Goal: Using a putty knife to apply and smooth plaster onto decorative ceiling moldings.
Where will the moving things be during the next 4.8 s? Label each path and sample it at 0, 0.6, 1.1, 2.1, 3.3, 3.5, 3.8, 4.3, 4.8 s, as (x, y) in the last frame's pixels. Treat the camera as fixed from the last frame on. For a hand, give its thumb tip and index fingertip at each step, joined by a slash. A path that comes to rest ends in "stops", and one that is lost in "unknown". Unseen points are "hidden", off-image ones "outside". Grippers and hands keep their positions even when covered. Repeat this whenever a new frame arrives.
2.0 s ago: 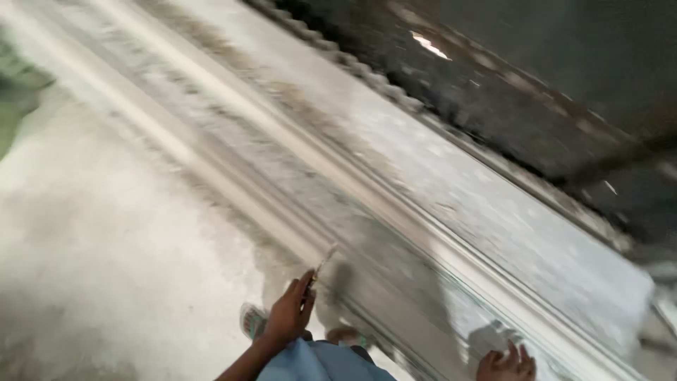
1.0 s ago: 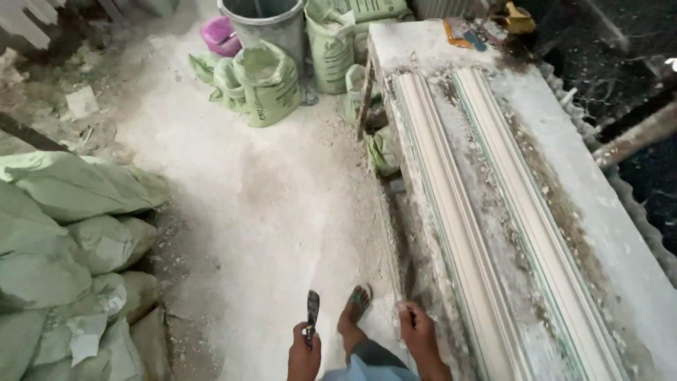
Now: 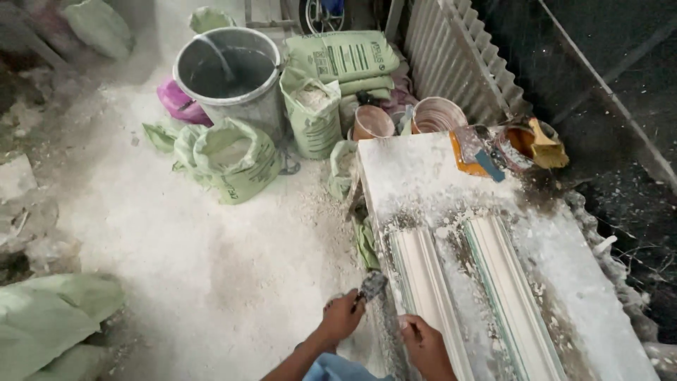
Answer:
putty knife with dark handle: (363, 295) (367, 239) (393, 246) (407, 237) (408, 229) (403, 225) (403, 220) (404, 218) (425, 207)
left hand: (362, 302)/(357, 305) (370, 243)/(362, 257) (390, 242)/(386, 261) (397, 232)/(403, 229) (396, 224)/(398, 219) (394, 217)/(396, 214) (393, 213)/(395, 209) (394, 210)/(395, 209) (408, 193)/(405, 172)
right hand: (406, 329)/(400, 322) (403, 290)/(397, 289) (380, 270)/(399, 247) (414, 256)/(413, 243) (415, 242)/(412, 228) (411, 239)/(409, 225) (410, 235)/(409, 223) (413, 233)/(409, 221) (424, 221)/(433, 214)

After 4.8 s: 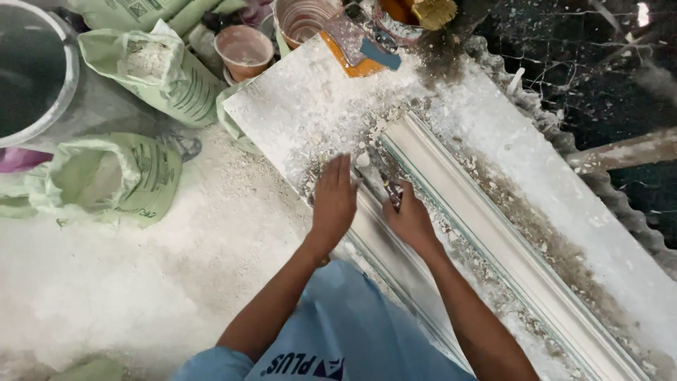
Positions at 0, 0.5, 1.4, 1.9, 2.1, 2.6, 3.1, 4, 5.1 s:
putty knife with dark handle: (384, 180) (350, 209) (323, 187) (330, 190) (347, 212) (353, 217) (349, 216) (377, 247) (395, 270)
left hand: (360, 179)/(347, 153) (347, 222)/(346, 214) (308, 174)/(324, 173) (316, 175)/(331, 178) (336, 200)/(350, 203) (341, 201)/(356, 208) (339, 201)/(350, 206) (369, 235)/(380, 238) (390, 255)/(399, 260)
right hand: (387, 201)/(395, 183) (394, 296)/(401, 274) (411, 312)/(428, 303) (407, 313)/(424, 305) stops

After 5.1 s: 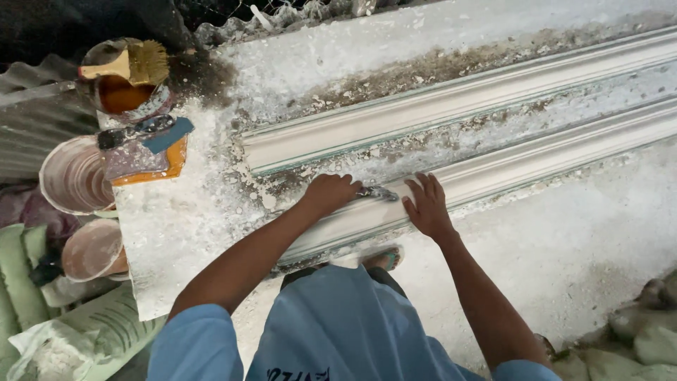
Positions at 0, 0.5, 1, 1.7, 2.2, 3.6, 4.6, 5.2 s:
putty knife with dark handle: (363, 192) (324, 213) (393, 195) (409, 191) (410, 189) (440, 176) (485, 167) (473, 166)
left hand: (348, 192)/(356, 185) (297, 219)/(312, 210) (374, 199)/(385, 192) (391, 195)/(402, 189) (394, 195)/(402, 186) (424, 180)/(428, 175) (468, 169)/(477, 166) (461, 172)/(461, 166)
right hand: (403, 198)/(404, 180) (463, 191)/(485, 186) (465, 192)/(488, 188) (468, 195)/(487, 189) (461, 196)/(481, 189) (545, 163)/(552, 146) (544, 164)/(549, 150) (541, 165)/(546, 150)

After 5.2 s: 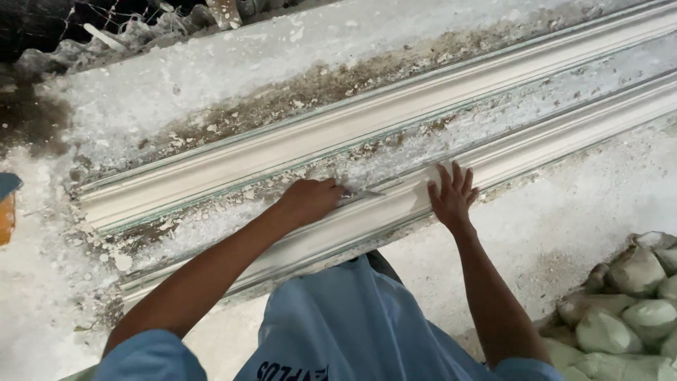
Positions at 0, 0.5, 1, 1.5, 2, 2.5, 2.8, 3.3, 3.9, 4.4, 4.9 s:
putty knife with dark handle: (349, 194) (331, 208) (319, 215) (339, 206) (360, 199) (379, 191) (368, 194) (373, 192) (396, 183) (401, 178) (395, 176)
left hand: (334, 202)/(338, 193) (308, 224)/(323, 206) (293, 227)/(313, 211) (317, 218)/(333, 204) (340, 209)/(355, 196) (359, 199)/(372, 188) (349, 201)/(361, 191) (356, 199)/(367, 190) (378, 190)/(391, 180) (384, 186)/(394, 176) (371, 186)/(384, 176)
right hand: (430, 184)/(437, 166) (432, 183)/(439, 164) (430, 185)/(437, 165) (431, 184)/(438, 166) (431, 184)/(438, 165) (430, 183)/(437, 166) (433, 182)/(436, 167) (437, 182)/(435, 167) (444, 180)/(437, 165) (449, 180)/(454, 160) (540, 162)/(551, 143)

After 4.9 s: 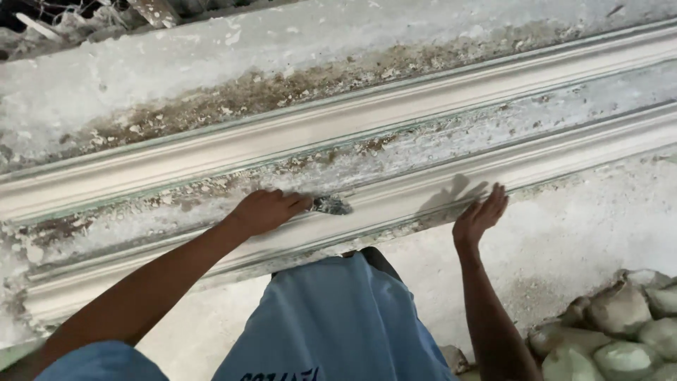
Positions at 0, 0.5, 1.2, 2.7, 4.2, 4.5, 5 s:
putty knife with dark handle: (315, 203) (317, 211) (358, 201) (367, 204) (397, 193) (393, 201) (381, 201)
left hand: (286, 212)/(304, 202) (290, 219)/(305, 211) (334, 205)/(350, 199) (347, 210)/(359, 202) (381, 198)/(390, 189) (391, 208)/(384, 196) (360, 211)/(374, 199)
right hand: (475, 205)/(495, 184) (492, 181)/(506, 170) (493, 188)/(509, 176) (494, 190)/(511, 179) stops

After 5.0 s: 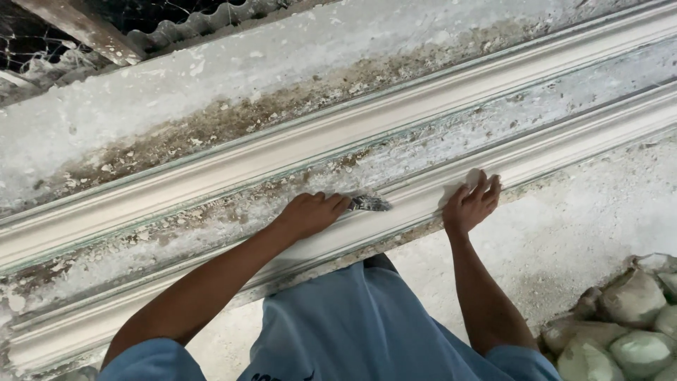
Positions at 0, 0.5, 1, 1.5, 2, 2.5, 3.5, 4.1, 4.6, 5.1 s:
putty knife with dark handle: (352, 202) (340, 209) (365, 198) (390, 190) (414, 180) (403, 182) (435, 178) (468, 168) (447, 180) (425, 190)
left hand: (332, 214)/(345, 201) (317, 223)/(329, 208) (344, 206)/(358, 195) (373, 198)/(384, 186) (397, 185)/(407, 176) (380, 190)/(392, 181) (413, 185)/(425, 175) (451, 175)/(461, 167) (426, 190)/(438, 179) (402, 198)/(415, 188)
right hand: (466, 186)/(482, 171) (465, 185)/(481, 171) (464, 185)/(481, 171) (464, 187)/(479, 172) (462, 186)/(477, 171) (462, 188)/(479, 172) (571, 155)/(579, 139) (571, 159)/(581, 142) stops

